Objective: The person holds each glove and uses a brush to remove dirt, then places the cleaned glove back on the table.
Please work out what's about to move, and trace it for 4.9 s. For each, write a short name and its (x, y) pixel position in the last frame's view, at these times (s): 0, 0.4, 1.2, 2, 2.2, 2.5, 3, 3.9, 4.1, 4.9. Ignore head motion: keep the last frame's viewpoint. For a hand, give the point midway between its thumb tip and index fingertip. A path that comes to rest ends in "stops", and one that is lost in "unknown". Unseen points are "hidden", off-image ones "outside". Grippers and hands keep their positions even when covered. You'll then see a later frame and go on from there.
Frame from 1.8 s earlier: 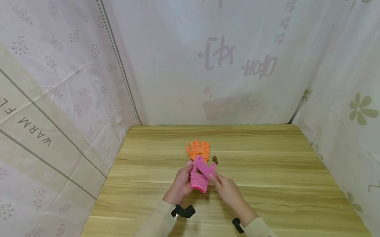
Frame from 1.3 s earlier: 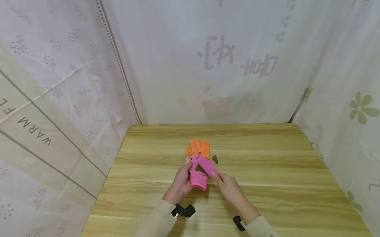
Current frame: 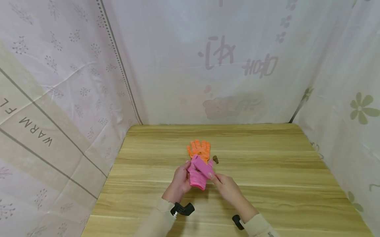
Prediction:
pink knit glove: (198, 175) (195, 173) (203, 181) (199, 177) (197, 174) (194, 171) (202, 180) (195, 175) (194, 173) (201, 180)
left hand: (200, 161) (197, 159) (207, 164) (202, 162) (198, 159) (195, 156) (206, 163) (198, 160) (196, 158) (205, 165)

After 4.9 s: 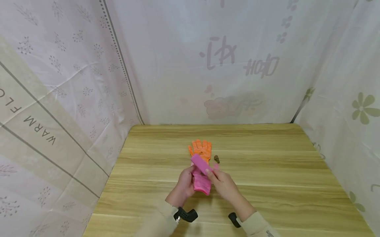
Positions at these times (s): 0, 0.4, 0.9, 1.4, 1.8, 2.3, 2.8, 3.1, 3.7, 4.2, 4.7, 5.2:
pink knit glove: (202, 180) (201, 181) (198, 178) (194, 173) (192, 172) (199, 175) (200, 176) (198, 175) (194, 172) (192, 170) (197, 174) (203, 182)
left hand: (206, 164) (205, 164) (201, 161) (196, 159) (195, 158) (206, 161) (208, 162) (204, 161) (200, 158) (198, 157) (204, 160) (211, 167)
right hand: (213, 174) (213, 175) (216, 179) (219, 182) (221, 180) (214, 174) (215, 176) (215, 175) (217, 177) (221, 178) (217, 175) (213, 172)

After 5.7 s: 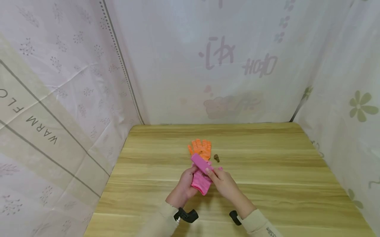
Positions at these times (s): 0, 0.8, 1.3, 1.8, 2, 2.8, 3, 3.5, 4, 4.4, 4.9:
pink knit glove: (202, 180) (200, 177) (196, 174) (191, 168) (189, 167) (194, 172) (193, 172) (192, 170) (191, 168) (188, 165) (192, 169)
pink cleaning brush: (204, 167) (206, 169) (207, 169) (212, 168) (213, 167) (206, 169) (206, 170) (208, 170) (210, 170) (213, 169) (208, 166)
left hand: (209, 164) (204, 161) (201, 159) (194, 156) (193, 154) (200, 158) (198, 158) (196, 157) (195, 155) (191, 154) (197, 156)
right hand: (212, 169) (215, 175) (217, 177) (222, 176) (224, 176) (215, 177) (216, 178) (219, 179) (221, 179) (224, 178) (217, 174)

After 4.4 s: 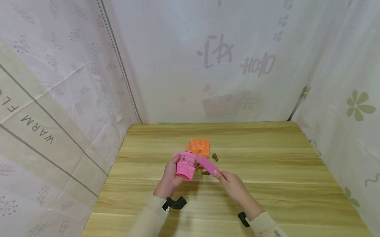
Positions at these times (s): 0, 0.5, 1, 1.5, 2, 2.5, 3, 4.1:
pink knit glove: (186, 165) (190, 168) (189, 168) (188, 165) (188, 164) (188, 164) (193, 169) (196, 171)
brown dirt clump: (197, 165) (197, 167) (198, 169) (198, 166) (201, 164) (203, 163) (208, 168) hidden
left hand: (190, 153) (196, 155) (194, 155) (191, 154) (191, 153) (190, 153) (197, 157) (199, 160)
right hand: (223, 177) (216, 173) (215, 175) (219, 175) (225, 176) (229, 178) (224, 172) (223, 175)

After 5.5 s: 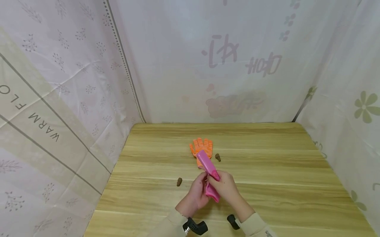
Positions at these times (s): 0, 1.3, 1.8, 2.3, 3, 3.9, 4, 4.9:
pink knit glove: (211, 189) (209, 172) (205, 170) (204, 170) (206, 173) (204, 172) (203, 172) (206, 176)
pink cleaning brush: (209, 167) (225, 160) (223, 162) (210, 163) (205, 163) (210, 165) (210, 164) (206, 163)
left hand: (219, 171) (209, 164) (206, 161) (206, 158) (207, 160) (203, 159) (203, 159) (209, 162)
right hand: (215, 179) (231, 174) (229, 175) (217, 174) (214, 171) (220, 174) (221, 174) (215, 171)

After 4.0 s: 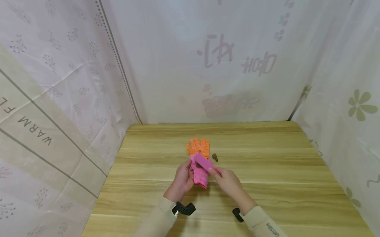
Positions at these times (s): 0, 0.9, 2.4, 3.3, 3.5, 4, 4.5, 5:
pink knit glove: (200, 172) (203, 176) (202, 176) (204, 181) (204, 181) (201, 176) (204, 180) (203, 180)
left hand: (200, 159) (206, 163) (205, 162) (208, 168) (208, 167) (203, 163) (208, 165) (208, 164)
right hand: (218, 174) (212, 171) (214, 173) (212, 177) (213, 177) (217, 176) (211, 171) (213, 172)

